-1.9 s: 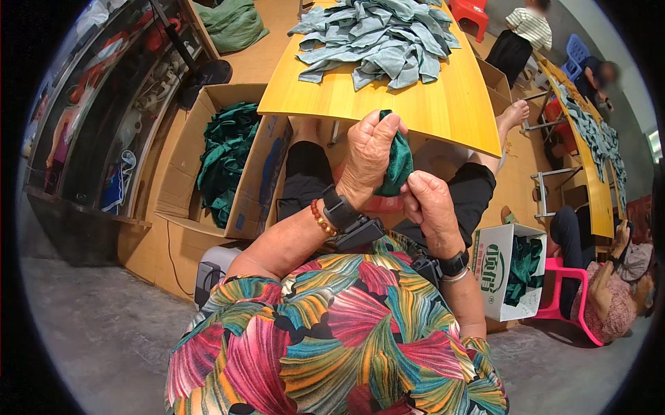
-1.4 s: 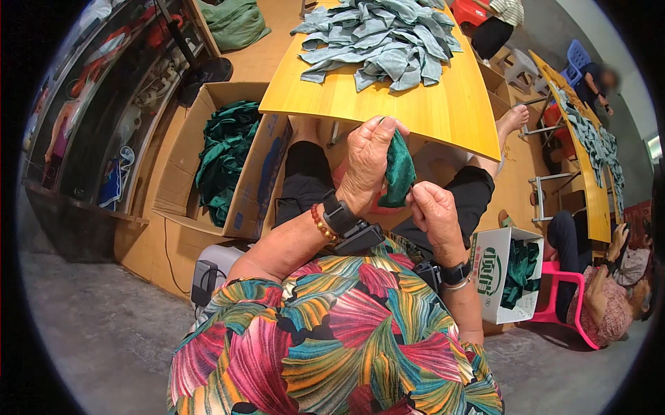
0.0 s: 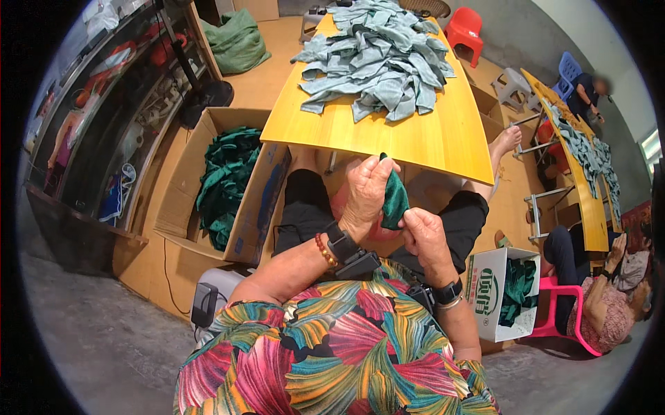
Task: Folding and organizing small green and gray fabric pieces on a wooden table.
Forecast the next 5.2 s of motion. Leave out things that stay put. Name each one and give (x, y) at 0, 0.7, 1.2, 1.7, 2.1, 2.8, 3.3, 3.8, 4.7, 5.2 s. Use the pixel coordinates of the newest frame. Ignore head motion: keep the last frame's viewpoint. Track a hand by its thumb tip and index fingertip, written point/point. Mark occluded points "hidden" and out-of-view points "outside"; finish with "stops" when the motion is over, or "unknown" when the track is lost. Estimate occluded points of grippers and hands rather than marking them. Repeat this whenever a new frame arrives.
dark green velvet fabric piece: (394, 197) (392, 185) (390, 188) (390, 189) (400, 182) (403, 181) (392, 195) (396, 195) (387, 173) (392, 166)
thin black stick: hidden hidden hidden hidden hidden (417, 219) (409, 217) (409, 211) (410, 200) (432, 171)
left hand: (389, 161)/(394, 172) (386, 149)/(392, 157) (387, 147)/(389, 149) (387, 146)/(389, 155) (392, 165)/(395, 167) (376, 155)/(386, 160) (392, 157)/(394, 158) (395, 163)/(398, 168) (384, 151)/(396, 159) (367, 127)/(386, 134)
right hand: (407, 211)/(402, 226) (408, 198)/(401, 214) (411, 203)/(404, 218) (405, 202)/(400, 218) (422, 206)/(412, 221) (427, 209)/(416, 224) (415, 215)/(406, 230) (408, 213)/(400, 228) (419, 206)/(408, 217) (419, 208)/(420, 205)

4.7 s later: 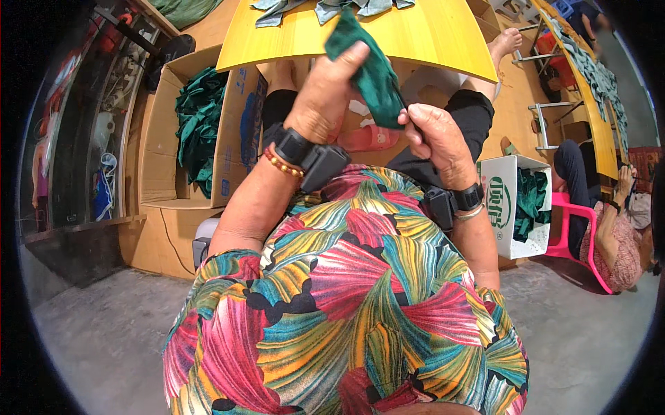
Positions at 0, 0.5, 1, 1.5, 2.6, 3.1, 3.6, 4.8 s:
dark green velvet fabric piece: (369, 73) (373, 64) (375, 86) (198, 75) hidden hidden hidden hidden
thin black stick: (402, 102) (424, 67) (435, 67) (420, 84) (409, 98) (388, 71) (401, 64) (386, 68)
gray and green two-sided fabric piece: hidden hidden hidden hidden (260, 27) (353, 93) (383, 115) (405, 89)
left hand: (359, 48)/(378, 57) (334, 25)/(358, 29) (348, 62)/(365, 68) (169, 82)/(177, 75) (247, 18)/(250, 18) (346, 89)/(350, 85) (367, 101)/(385, 104) (390, 114)/(389, 104)
right hand: (414, 108)/(403, 122) (414, 110)/(415, 107) (425, 106)/(425, 112) (422, 116)/(418, 122) (412, 126)/(410, 134) (398, 103)/(388, 118) (400, 106)/(397, 110) (388, 110)/(392, 114)

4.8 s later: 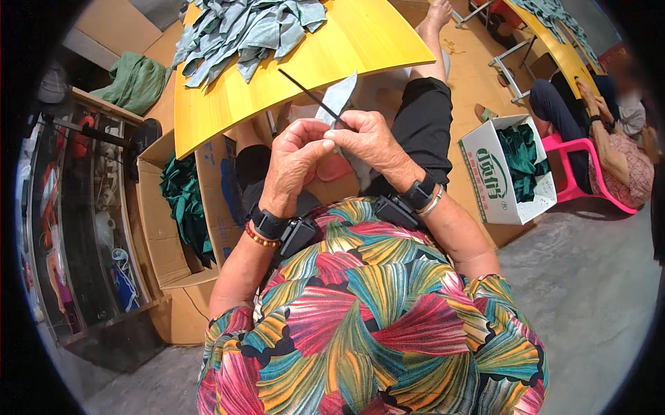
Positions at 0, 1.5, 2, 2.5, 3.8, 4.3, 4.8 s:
thin black stick: (313, 98) (283, 128) (296, 119) (288, 107) (304, 76) (291, 84) (307, 85)
gray and green two-sided fabric piece: (338, 109) (322, 127) (323, 124) (313, 118) (320, 104) (323, 102) (327, 134)
left hand: (331, 141)/(328, 130) (314, 135)/(314, 130) (314, 134)/(313, 130) (306, 127)/(307, 122) (304, 105)/(308, 104) (309, 116)/(308, 112) (311, 120)/(314, 118)
right hand: (330, 137)/(338, 137) (324, 137)/(329, 133) (324, 131)/(331, 130) (322, 129)/(328, 127) (321, 108)/(320, 114) (326, 114)/(328, 115) (327, 115)/(328, 115)

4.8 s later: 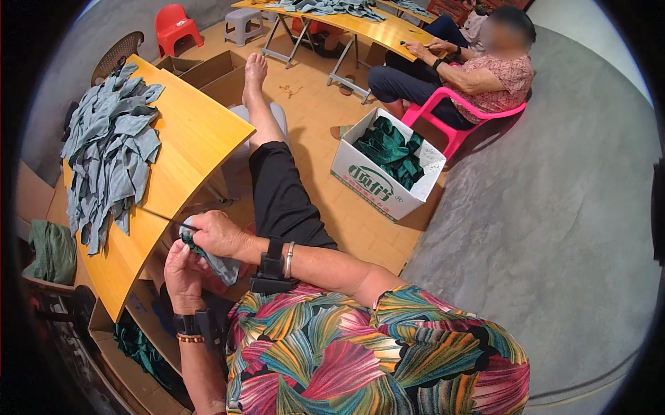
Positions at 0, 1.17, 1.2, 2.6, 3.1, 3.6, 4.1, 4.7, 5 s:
thin black stick: (166, 218) (175, 200) (175, 201) (208, 237) (201, 240) (188, 246) stops
gray and green two-sided fabric piece: (203, 249) (207, 237) (207, 240) (188, 261) (186, 265) (172, 248) (173, 249) (179, 242) (171, 241)
left hand: (185, 244)/(187, 241) (193, 231)/(191, 229) (194, 232)/(192, 230) (172, 251)/(174, 244) (171, 254)/(172, 249) (154, 240)/(160, 237) (159, 243)/(167, 238) (166, 233)/(172, 227) (161, 231)/(169, 227)
right hand: (193, 235)/(195, 233) (199, 225)/(199, 223) (199, 225)/(199, 223) (229, 227)/(239, 222) (220, 231)/(236, 226) (202, 246)/(217, 263) (207, 241)/(225, 247) (201, 235)/(215, 249) (198, 241)/(207, 259)

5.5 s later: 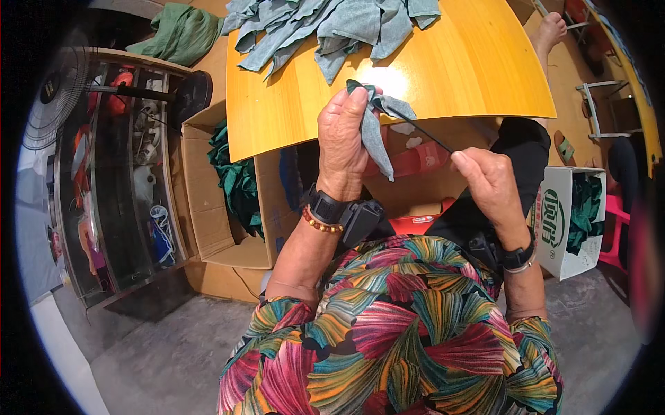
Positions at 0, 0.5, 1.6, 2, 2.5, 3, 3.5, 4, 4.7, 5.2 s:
thin black stick: (424, 132) (428, 138) (425, 143) (410, 137) (403, 126) (414, 119) (420, 138) (393, 135) (387, 135) (408, 135)
gray and green two-sided fabric piece: (376, 116) (388, 127) (375, 121) (390, 108) (370, 104) (370, 109) (387, 119) (370, 113) (373, 98) (356, 115)
left hand: (359, 89)/(376, 92) (394, 111)/(401, 110) (352, 93)/(380, 98) (376, 103)/(397, 107) (355, 89)/(372, 95) (349, 87)/(376, 89) (380, 99)/(407, 109) (356, 88)/(384, 93) (364, 88)/(393, 94) (328, 89)/(366, 95)
right hand: (458, 154)/(462, 168) (456, 153)/(466, 167) (444, 155)/(447, 169) (422, 146)/(421, 174) (419, 139)/(421, 154) (450, 145)/(458, 158) (439, 150)/(447, 167) (413, 150)/(410, 180) (401, 142)/(396, 174) (441, 159)/(449, 173)

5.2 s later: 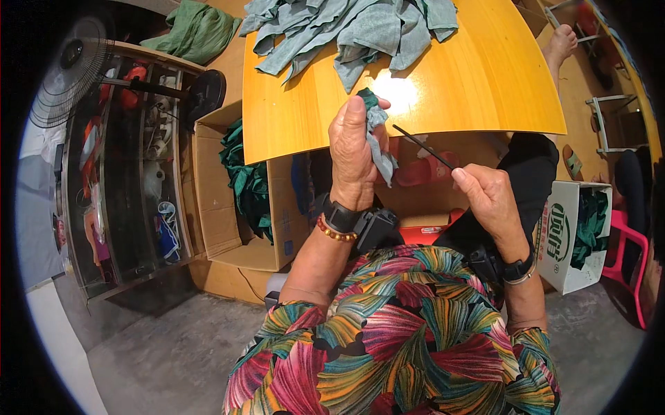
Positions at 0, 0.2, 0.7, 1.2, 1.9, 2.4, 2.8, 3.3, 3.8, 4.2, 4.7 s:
gray and green two-sided fabric piece: (375, 124) (388, 125) (408, 135) (406, 115) (397, 119) (401, 127) (408, 121) (413, 143) (413, 133) (410, 139) (416, 143)
left hand: (350, 97)/(386, 105) (365, 98)/(399, 107) (440, 144)/(449, 155) (426, 130)/(436, 137) (419, 121)/(418, 132) (424, 134)/(429, 149) (412, 128)/(428, 137) (403, 139)/(421, 113) (411, 129)/(416, 145) (406, 139)/(414, 150) (409, 120)/(412, 113)
right hand: (456, 171)/(462, 185) (456, 164)/(464, 180) (439, 155)/(445, 174) (432, 146)/(430, 169) (428, 163)/(428, 180) (426, 163)/(424, 183) (436, 163)/(431, 185) (443, 166)/(438, 196) (439, 159)/(433, 189) (441, 163)/(435, 190) (450, 168)/(446, 191)

